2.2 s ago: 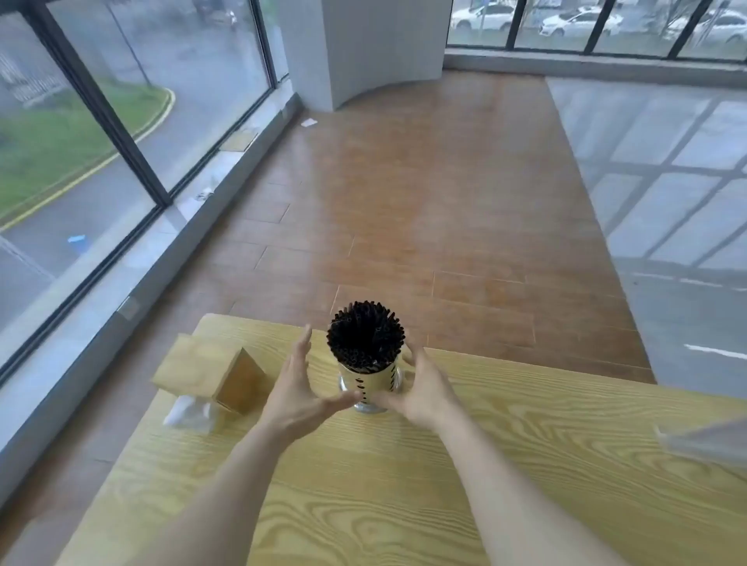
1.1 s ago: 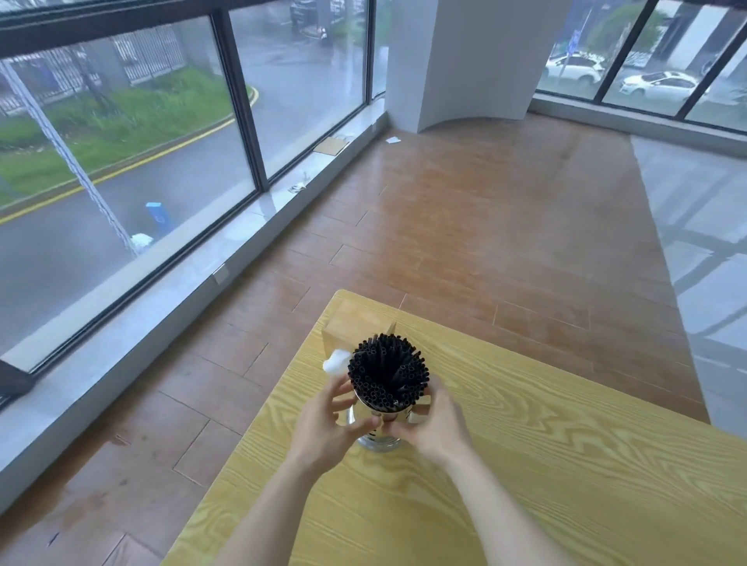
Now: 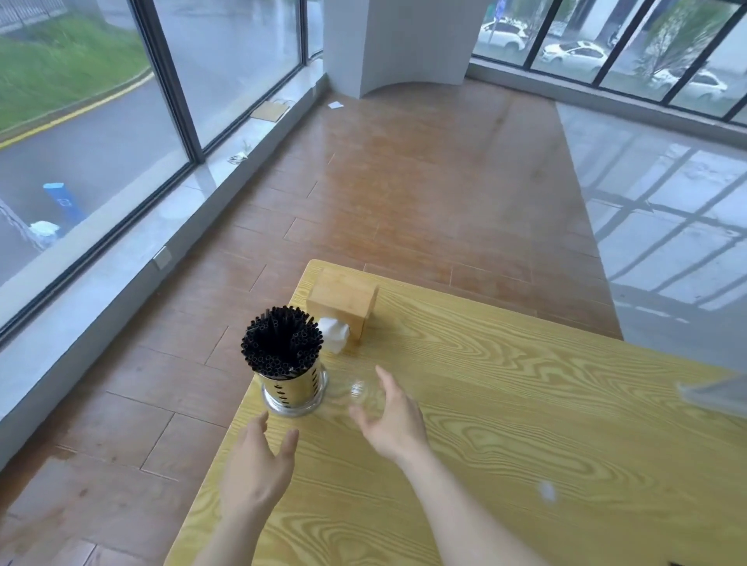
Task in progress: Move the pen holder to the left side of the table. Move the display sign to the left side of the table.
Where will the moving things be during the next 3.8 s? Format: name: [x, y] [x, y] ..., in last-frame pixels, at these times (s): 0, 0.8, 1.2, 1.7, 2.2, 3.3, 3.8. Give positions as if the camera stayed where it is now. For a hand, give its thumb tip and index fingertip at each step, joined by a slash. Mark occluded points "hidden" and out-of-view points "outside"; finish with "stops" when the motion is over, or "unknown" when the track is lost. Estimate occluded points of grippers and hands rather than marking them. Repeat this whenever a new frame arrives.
white acrylic display sign: [719, 394] [719, 394] [719, 394] outside [745, 370] [312, 457] [239, 461]
left hand: [294, 429]/[265, 412] [702, 475]/[645, 414] outside outside outside outside/[221, 535] outside/[138, 535]
right hand: [346, 406]/[378, 362] [725, 472]/[740, 443] outside outside outside [393, 466]/[387, 435] [309, 453]/[306, 404]

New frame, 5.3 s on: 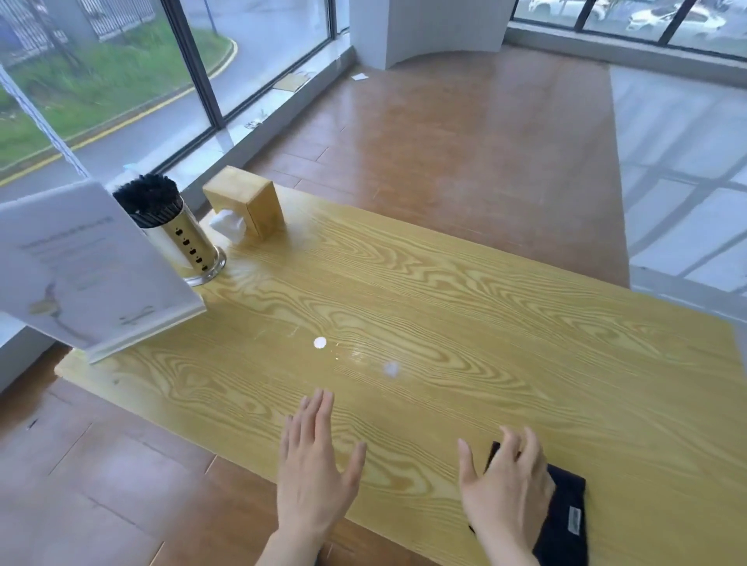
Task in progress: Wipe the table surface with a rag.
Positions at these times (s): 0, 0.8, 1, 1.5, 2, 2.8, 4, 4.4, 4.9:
dark folded rag: [544, 513] [515, 483] [494, 461] [405, 392] [390, 376] [332, 357] [303, 287] [259, 317] [304, 357]
left hand: [365, 441]/[329, 390] [379, 434]/[331, 395] [354, 416]/[305, 385] [321, 390]/[266, 372] [317, 389]/[265, 371] [311, 389]/[267, 374] [308, 384]/[262, 383] [298, 384]/[260, 380] [295, 389]/[267, 375]
right hand: [459, 447]/[502, 439] [474, 491]/[527, 453] [459, 466]/[495, 425] [378, 405]/[387, 361] [364, 385]/[375, 346] [306, 372]/[307, 333] [283, 279]/[282, 263] [233, 330]/[226, 306] [275, 378]/[269, 345]

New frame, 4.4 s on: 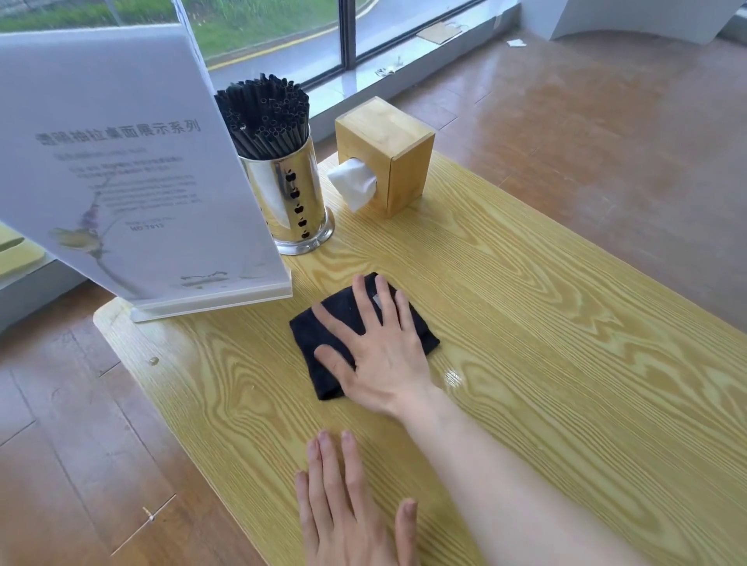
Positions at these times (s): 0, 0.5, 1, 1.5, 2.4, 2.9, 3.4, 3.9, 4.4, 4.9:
dark folded rag: [362, 335] [413, 424] [513, 426] [437, 349] [523, 433] [426, 378] [460, 490] outside outside outside
left hand: [401, 479]/[339, 434] [396, 490]/[353, 434] [413, 498]/[356, 438] [407, 493]/[354, 437] [405, 497]/[350, 439] [385, 484]/[344, 423] [417, 515]/[414, 434] outside outside outside
right hand: [323, 344]/[321, 301] [368, 457]/[370, 393] [468, 435]/[494, 379] [381, 359]/[417, 306] [475, 442]/[508, 387] [362, 388]/[402, 333] [415, 501]/[456, 443] outside outside outside

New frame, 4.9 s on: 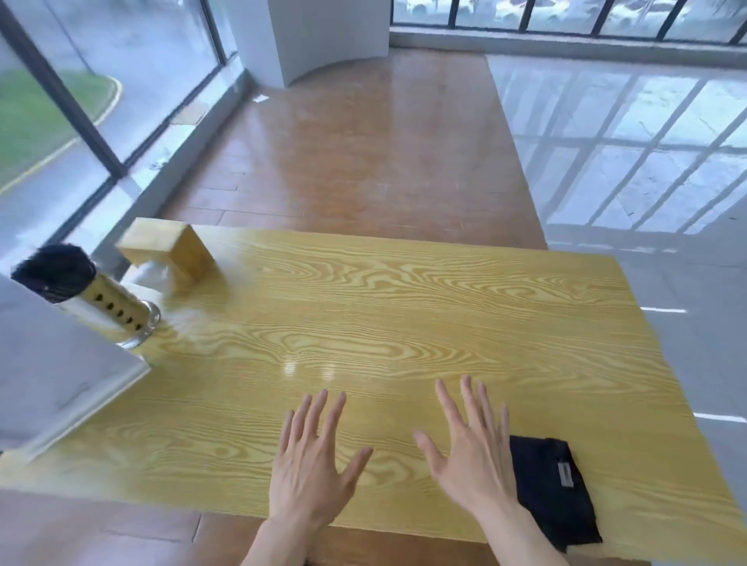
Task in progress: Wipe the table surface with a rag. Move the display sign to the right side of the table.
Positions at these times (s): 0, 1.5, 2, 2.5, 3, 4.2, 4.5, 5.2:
white acrylic display sign: [53, 368] [21, 354] [266, 301] [503, 267] [579, 244] [587, 257] [590, 274] [590, 274]
left hand: [373, 443]/[342, 386] outside [207, 306]/[190, 316] [457, 241]/[450, 255] [541, 218]/[536, 231] [528, 237]/[518, 230] [446, 248]/[441, 242] [157, 310]/[160, 311]
right hand: [418, 428]/[445, 375] [81, 341]/[95, 321] [304, 302]/[315, 291] [552, 268]/[563, 264] [635, 236]/[647, 233] [628, 258]/[641, 257] [534, 281]/[536, 280] [235, 287]/[236, 282]

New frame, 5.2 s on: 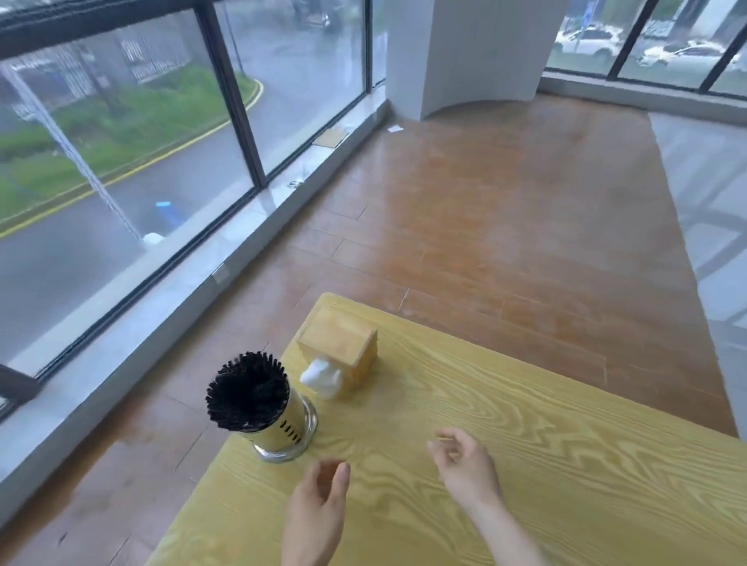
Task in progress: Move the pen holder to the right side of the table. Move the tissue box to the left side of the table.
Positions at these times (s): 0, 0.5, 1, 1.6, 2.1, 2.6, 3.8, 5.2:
metal pen holder with black sticks: [264, 408] [260, 408] [318, 413] [520, 406] [517, 368] stops
wooden tissue box: [338, 347] [338, 347] [338, 347] [338, 347] [338, 347] [338, 347] [340, 349] [347, 323]
left hand: [344, 466]/[348, 469] [266, 448]/[227, 397] [332, 454]/[310, 402] [533, 450]/[507, 389] [517, 401]/[505, 360] [496, 404]/[470, 348] [302, 364]/[313, 324] [315, 327]/[322, 303]
right hand: [430, 447]/[430, 438] [272, 444]/[297, 378] [317, 454]/[342, 392] [514, 448]/[542, 399] [518, 401]/[546, 368] [521, 413]/[552, 382] [340, 380]/[374, 351] [358, 346]/[371, 323]

